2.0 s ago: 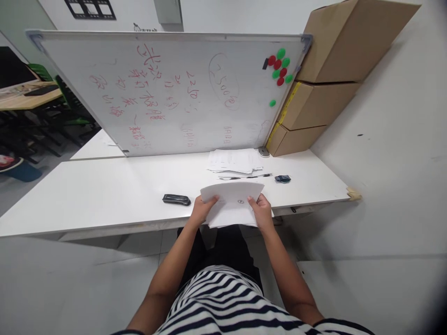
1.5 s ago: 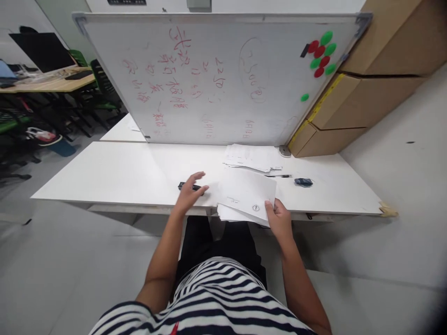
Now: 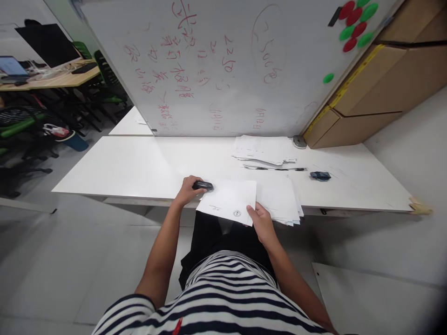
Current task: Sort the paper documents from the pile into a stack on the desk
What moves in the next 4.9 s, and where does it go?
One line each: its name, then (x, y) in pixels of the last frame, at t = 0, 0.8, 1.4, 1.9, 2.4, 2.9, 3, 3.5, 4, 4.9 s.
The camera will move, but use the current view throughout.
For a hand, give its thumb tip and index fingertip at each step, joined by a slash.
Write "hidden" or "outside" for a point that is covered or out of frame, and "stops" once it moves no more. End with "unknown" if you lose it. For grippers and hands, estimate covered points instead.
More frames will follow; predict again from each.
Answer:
paper set with circled mark: (228, 200) (226, 202) (253, 199) (260, 198) (260, 194) (257, 198) stops
left hand: (204, 190)/(203, 183) (202, 166)/(205, 165) (203, 178)/(202, 185) stops
right hand: (248, 205)/(243, 201) (242, 211)/(238, 206) (280, 206)/(275, 207) (288, 208)/(283, 204) (286, 195)/(302, 183) (246, 172)/(250, 172) (247, 175)/(250, 175) (248, 179)/(250, 177) (259, 158)/(258, 152) (264, 157)/(262, 159)

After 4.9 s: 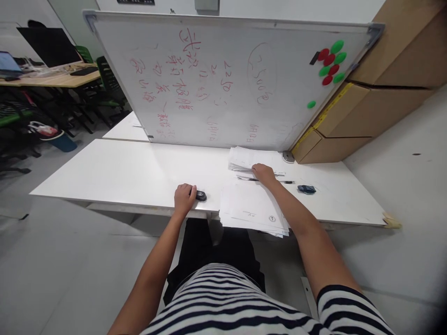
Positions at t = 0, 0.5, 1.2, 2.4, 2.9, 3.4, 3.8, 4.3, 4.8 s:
printed paper set: hidden hidden (250, 161) (247, 154) (222, 201) (245, 195) (237, 212) (244, 201) (252, 201)
left hand: (194, 187)/(194, 194) (194, 188)/(193, 194) (194, 187)/(193, 195) (193, 187)/(193, 192) (213, 192)/(215, 190) (230, 197)/(228, 196) (226, 208)/(223, 197) (226, 208)/(224, 202) (203, 202)/(201, 187)
right hand: (256, 169)/(254, 171) (255, 169)/(254, 170) (260, 169)/(257, 168) (262, 162)/(259, 161) (248, 207)/(240, 201) (254, 202)/(257, 199) (246, 216)/(249, 203) (256, 223)/(255, 209) (257, 223)/(260, 216)

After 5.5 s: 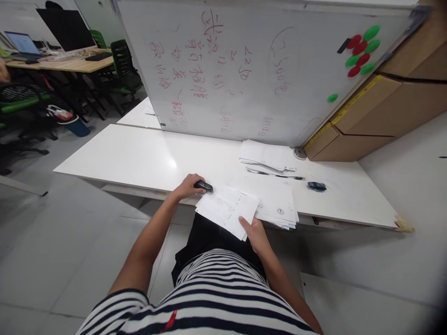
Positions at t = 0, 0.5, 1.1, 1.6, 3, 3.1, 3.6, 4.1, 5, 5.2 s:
black stapler: (201, 185) (203, 183) (212, 188) (211, 185) stops
printed paper set: (228, 208) (227, 206) (231, 208) (265, 197) (261, 197) stops
left hand: (204, 191)/(205, 184) (221, 173)/(215, 165) (208, 180)/(207, 183) (207, 178)/(204, 184) stops
right hand: (240, 216)/(238, 213) (239, 219)/(238, 213) (244, 213)/(242, 209) (280, 210)/(278, 210) (263, 162)/(266, 154) (263, 163)/(263, 159) (269, 164)/(266, 165) (265, 163)/(264, 164) stops

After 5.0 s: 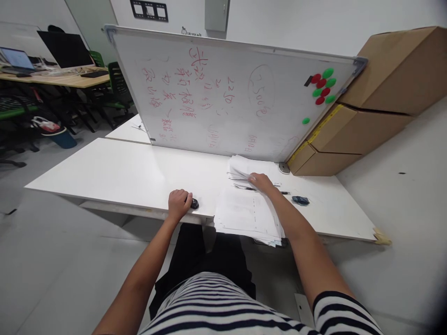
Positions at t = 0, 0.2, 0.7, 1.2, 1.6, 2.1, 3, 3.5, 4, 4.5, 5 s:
printed paper set: (242, 167) (243, 168) (244, 167) (249, 158) (222, 174) (227, 179) (249, 180) (281, 182) (318, 218) (309, 244) (244, 200)
blank white paper: hidden hidden hidden (258, 134) (250, 148) (261, 153) (202, 172) (216, 185) (239, 162) (254, 171) (254, 171)
left hand: (190, 194)/(188, 201) (190, 194)/(188, 201) (190, 194)/(188, 201) (196, 192)/(194, 190) (207, 174)/(206, 172) (214, 175)/(209, 177) (190, 164)/(181, 179) (201, 173)/(190, 185) (226, 156)/(224, 160) (264, 188)/(256, 173) (238, 203)/(237, 199)
right hand: (249, 180)/(250, 178) (251, 178)/(250, 178) (254, 175)/(253, 176) (266, 162)/(264, 164) (246, 179)/(241, 175) (251, 184)/(246, 181) (259, 190)/(256, 185) (285, 196)/(285, 192) (314, 235)/(312, 229) (312, 262)/(309, 254) (251, 210)/(253, 202)

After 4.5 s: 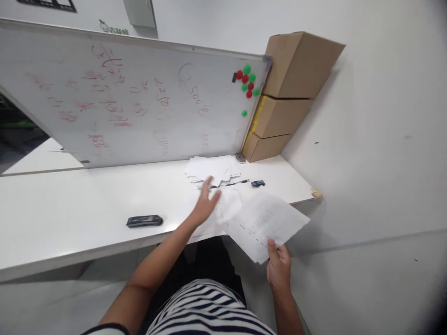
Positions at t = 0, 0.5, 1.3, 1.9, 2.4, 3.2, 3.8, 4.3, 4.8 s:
printed paper set: (267, 224) (204, 204) (193, 199) (187, 235) (181, 240) (180, 240) (213, 221) (214, 218) (214, 212)
left hand: (218, 187)/(210, 174) (196, 210)/(198, 205) (192, 220)/(192, 205) (153, 224)/(152, 217) (157, 218)/(158, 209) (149, 206)/(154, 205) (136, 209)/(146, 217) stops
right hand: (270, 240)/(269, 232) (211, 212)/(213, 204) (207, 229)/(207, 225) (206, 238)/(203, 234) (200, 240)/(198, 233) (200, 241)/(198, 240) (235, 224)/(234, 223) (236, 217)/(235, 218) (223, 210)/(227, 196)

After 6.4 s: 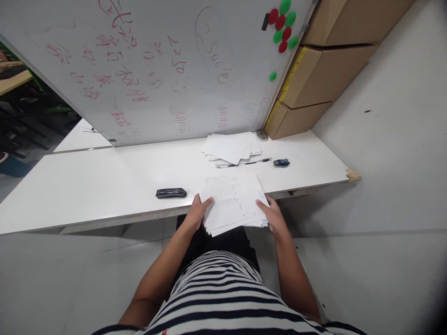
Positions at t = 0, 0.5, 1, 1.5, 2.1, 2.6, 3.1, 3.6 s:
thick stack of documents: (235, 206) (232, 211) (231, 171) (225, 175) (231, 198) (230, 208) stops
printed paper set: (235, 202) (231, 208) (228, 181) (223, 180) (229, 195) (225, 203) stops
blank white paper: (230, 147) (230, 147) (230, 147) (230, 147) (230, 147) (230, 147) (217, 141) (185, 177)
left hand: (213, 196)/(209, 192) (215, 210)/(209, 203) (208, 184)/(203, 176) (207, 183)/(199, 172) (210, 190)/(194, 179) (226, 218)/(232, 203) (225, 213)/(226, 194) (198, 185)/(201, 184)
right hand: (257, 199)/(261, 196) (254, 207)/(254, 203) (252, 181)/(258, 168) (244, 185)/(248, 175) (251, 193)/(262, 185) (228, 163)/(228, 149) (237, 150)/(233, 144) (225, 175)/(210, 160)

